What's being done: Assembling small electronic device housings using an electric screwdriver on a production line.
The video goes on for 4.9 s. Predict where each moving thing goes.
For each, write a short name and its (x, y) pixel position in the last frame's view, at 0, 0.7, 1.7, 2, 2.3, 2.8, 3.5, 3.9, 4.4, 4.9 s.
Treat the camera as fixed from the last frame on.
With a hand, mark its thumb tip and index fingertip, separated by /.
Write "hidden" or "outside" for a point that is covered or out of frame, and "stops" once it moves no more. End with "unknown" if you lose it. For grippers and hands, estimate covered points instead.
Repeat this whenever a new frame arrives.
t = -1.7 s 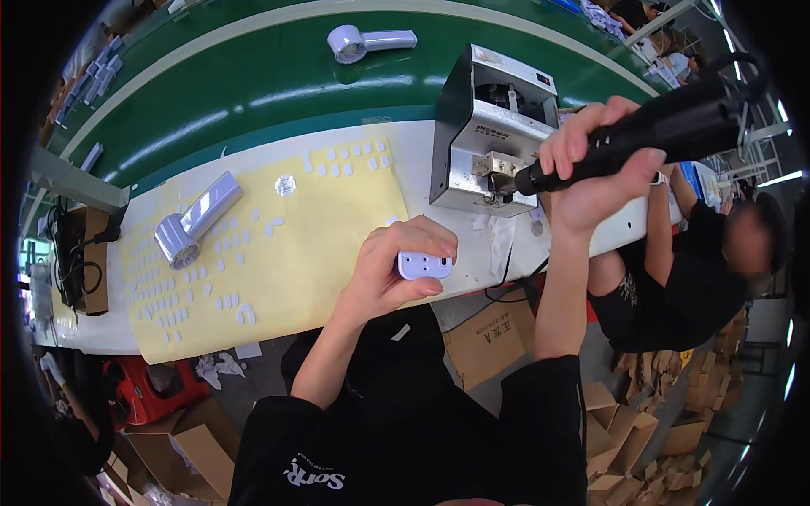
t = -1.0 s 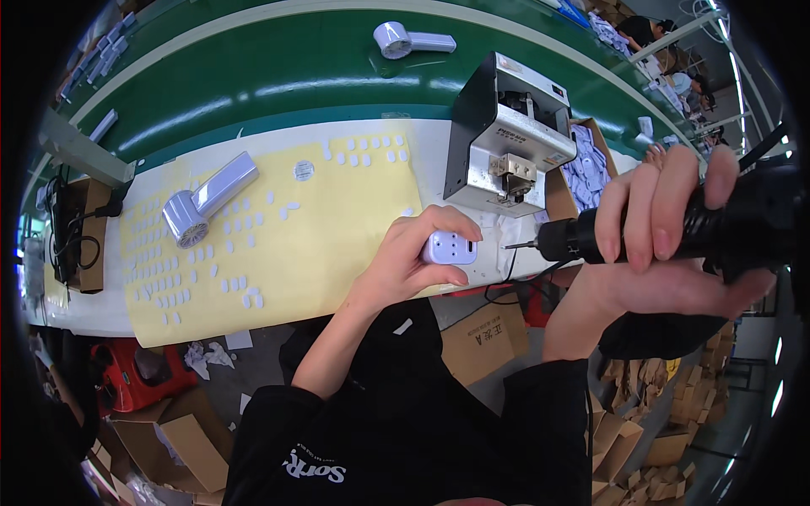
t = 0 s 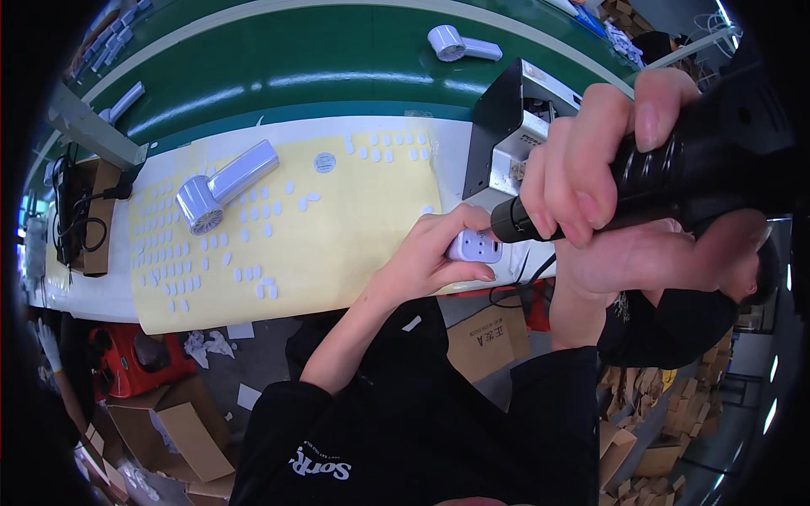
black electric screwdriver: (664, 171) (676, 175) (656, 73) outside (724, 73) (732, 131) (774, 179) hidden (797, 243) (793, 215)
lavender handheld fan: (475, 248) (475, 246) (469, 240) (460, 245) (458, 255) (454, 260) (456, 274) (442, 261) (419, 250) (444, 244)
left hand: (496, 282)/(484, 232) (497, 278)/(485, 230) (488, 265)/(484, 225) (480, 264)/(475, 225) (472, 274)/(474, 239) (459, 281)/(470, 250) (460, 288)/(467, 257) (442, 280)/(450, 229) (450, 266)/(434, 194) (450, 253)/(431, 192)
right hand: (717, 254)/(630, 155) (684, 242)/(620, 159) (725, 198)/(522, 63) (607, 219)/(496, 63) (686, 220)/outside (770, 177)/outside unknown

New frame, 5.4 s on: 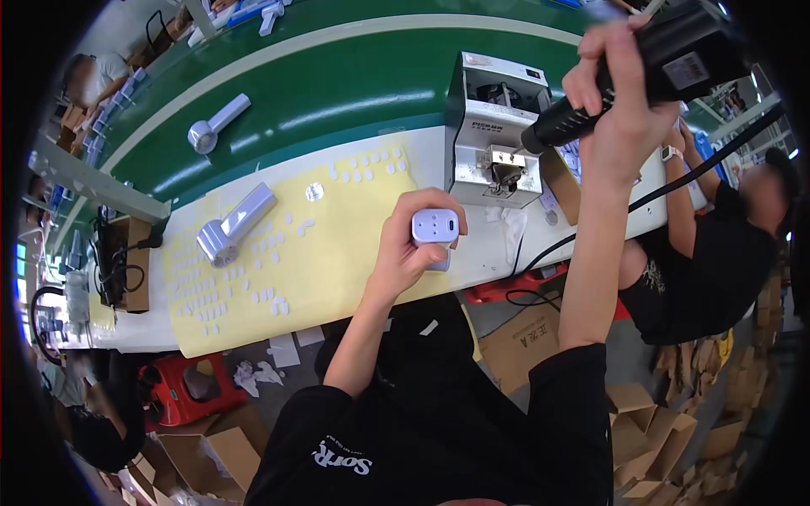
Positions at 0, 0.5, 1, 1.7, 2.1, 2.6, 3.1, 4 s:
black electric screwdriver: (633, 78) (557, 87) (574, 80) (634, 163) (512, 88) (468, 78) (515, 46) (659, 276)
lavender handheld fan: (434, 231) (441, 246) (443, 248) (445, 244) (445, 245) (445, 241) (447, 240) (359, 215)
left hand: (445, 258)/(445, 203) (449, 284)/(455, 229) (452, 286)/(458, 230) (463, 278)/(460, 230) (470, 278)/(460, 230) (471, 277)/(461, 229) (471, 268)/(461, 227) (365, 190)/(364, 168)
right hand: (646, 44)/(633, 30) (541, 57)/(543, 52) (553, 62)/(544, 63) (732, 149)/(645, 84) (616, 77)/(479, 40) (466, 105)/(446, 52) (431, 107)/(433, 77) (672, 308)/(645, 262)

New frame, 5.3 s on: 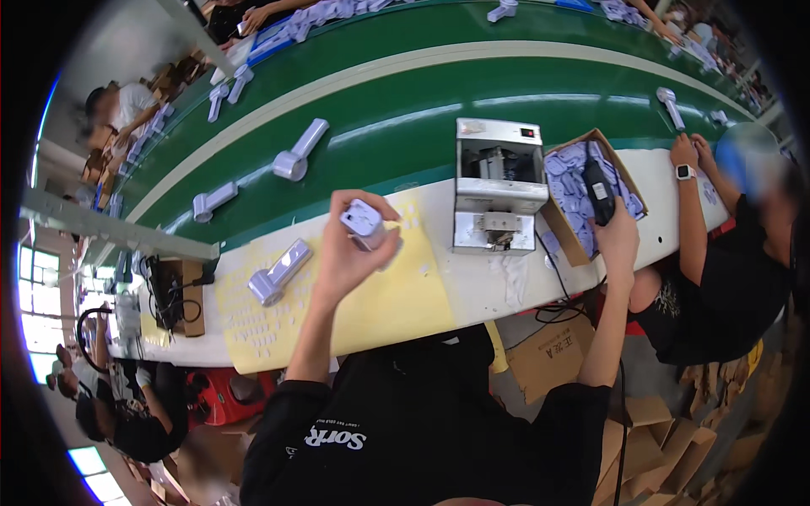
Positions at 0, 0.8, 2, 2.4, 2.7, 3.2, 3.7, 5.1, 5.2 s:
black electric screwdriver: (599, 192) (479, 283) (557, 188) (556, 171) (553, 177) (563, 241) (396, 215) (503, 263) (549, 227)
lavender handheld fan: (363, 224) (376, 325) (393, 283) (398, 271) (396, 273) stops
small lavender end cap: hidden (433, 326) (417, 283) (413, 272) (417, 272) stops
left hand: (398, 232)/(372, 200) (408, 355)/(413, 308) unknown
right hand: (599, 221)/(615, 209) (432, 337)/(449, 307) (524, 181)/(535, 171) (532, 167)/(532, 164) (526, 180)/(527, 177) (570, 278)/(543, 228) (363, 294)/(392, 198) (501, 316)/(490, 225) (536, 258)/(533, 206)

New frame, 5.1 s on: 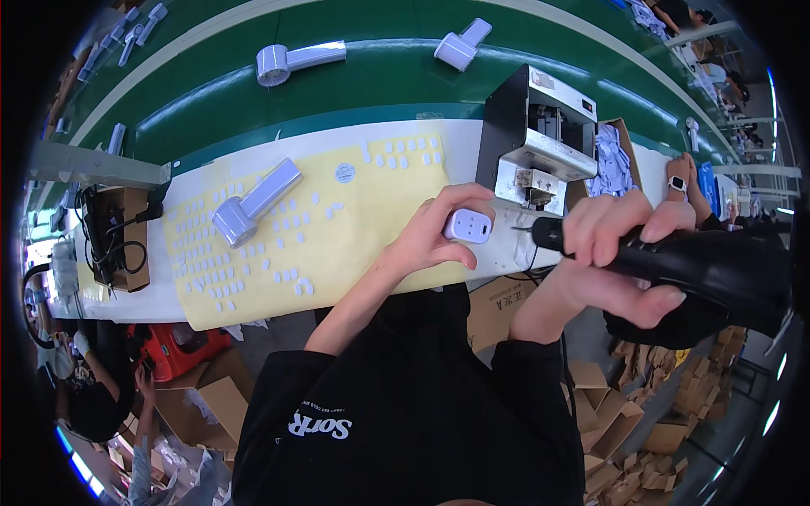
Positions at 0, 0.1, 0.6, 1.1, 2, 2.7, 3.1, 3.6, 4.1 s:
black electric screwdriver: (664, 259) (664, 227) (643, 183) (680, 248) (660, 197) (681, 217) (656, 251) (614, 197) (637, 217)
lavender handheld fan: (467, 228) (466, 230) (466, 232) (467, 231) (460, 230) (479, 228) (414, 19) (453, 4) (453, 4)
lavender handheld fan: (299, 61) (299, 61) (299, 61) (299, 61) (299, 61) (299, 61) (299, 61) (432, 42) (487, 101)
small lavender end cap: (471, 225) (470, 228) (466, 231) (468, 228) (461, 226) (466, 208) hidden hidden hidden
left hand: (483, 267)/(482, 215) (480, 264)/(481, 215) (479, 259)/(479, 226) (477, 265)/(480, 219) (485, 251)/(469, 222) (482, 220)/(475, 193) (389, 23)/(376, 13) (430, 60)/(439, 32) (456, 105)/(447, 67)
right hand: (666, 307)/(641, 215) (660, 253)/(640, 198) (613, 184)/(605, 163) (700, 314)/(662, 209) (612, 278)/(557, 159) (667, 276)/(629, 182) (644, 245)/(637, 235) (600, 214)/(610, 217) (609, 218)/(618, 223)

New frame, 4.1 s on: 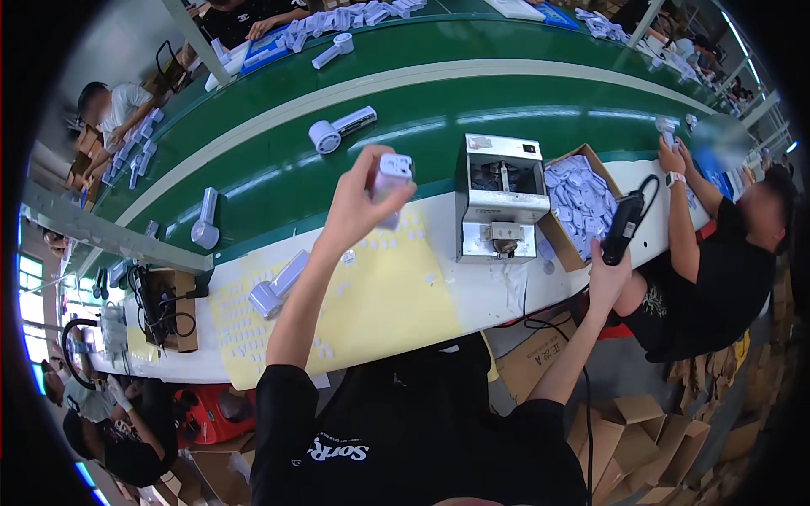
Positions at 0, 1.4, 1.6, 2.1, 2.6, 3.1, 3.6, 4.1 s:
black electric screwdriver: (620, 230) (603, 237) (581, 203) (580, 188) (538, 198) (517, 180) (538, 203) (566, 185)
lavender handheld fan: (391, 185) (436, 281) (442, 285) stops
left hand: (405, 187)/(393, 158) (462, 294)/(458, 269) (457, 300)/(458, 280) (460, 294)/(460, 274) (462, 294)/(458, 274) (463, 293)/(455, 270) (467, 294)/(462, 271) (469, 296)/(465, 274)
right hand: (592, 242)/(604, 243) (594, 251)/(582, 222) (556, 208)/(557, 194) (561, 192)/(549, 191) (530, 245)/(498, 194) (454, 228)/(464, 192) (510, 248)/(502, 202) (535, 191)/(536, 189)

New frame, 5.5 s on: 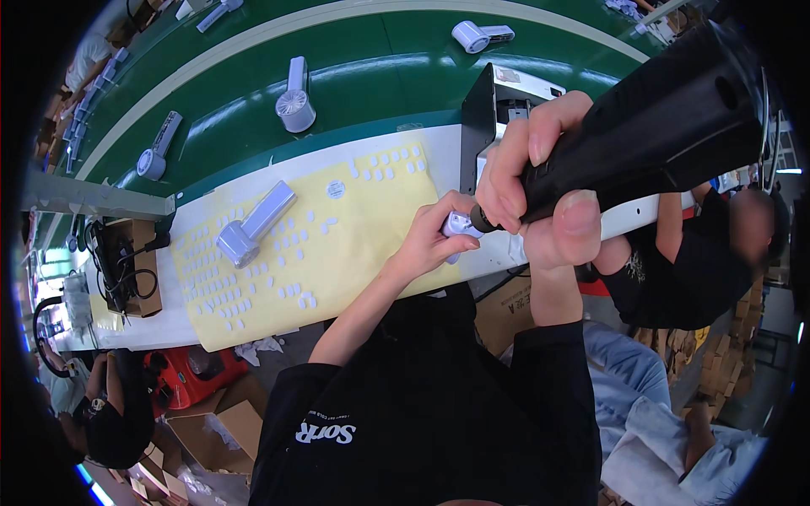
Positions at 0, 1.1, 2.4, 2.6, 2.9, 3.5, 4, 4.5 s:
black electric screwdriver: (626, 139) (635, 160) (642, 229) (643, 292) (557, 215) (532, 206) (544, 203) (639, 186)
lavender handheld fan: (461, 229) (460, 232) (457, 241) (402, 223) (337, 64) (382, 45) stops
lavender handheld fan: (295, 97) (295, 97) (295, 97) (295, 97) (295, 97) (403, 102) (302, 203) (302, 203)
lavender handheld fan: (158, 147) (158, 147) (158, 147) (158, 147) (158, 147) (158, 147) (158, 147) (291, 60)
small lavender end cap: (463, 224) (463, 227) (458, 237) (400, 200) hidden hidden hidden hidden
left hand: (483, 245)/(471, 215) (482, 249)/(472, 217) (477, 266)/(469, 231) (416, 212)/(419, 189) (376, 31)/(365, 29) (397, 156)/(409, 120) (278, 121)/(266, 90) (267, 82)/(257, 57)
right hand: (571, 198)/(541, 136) (561, 218)/(546, 152) (620, 298)/(584, 219) (622, 330)/(614, 264) (504, 224)/(522, 212) (488, 222)/(501, 217) (505, 218)/(517, 216) (612, 195)/(623, 197)

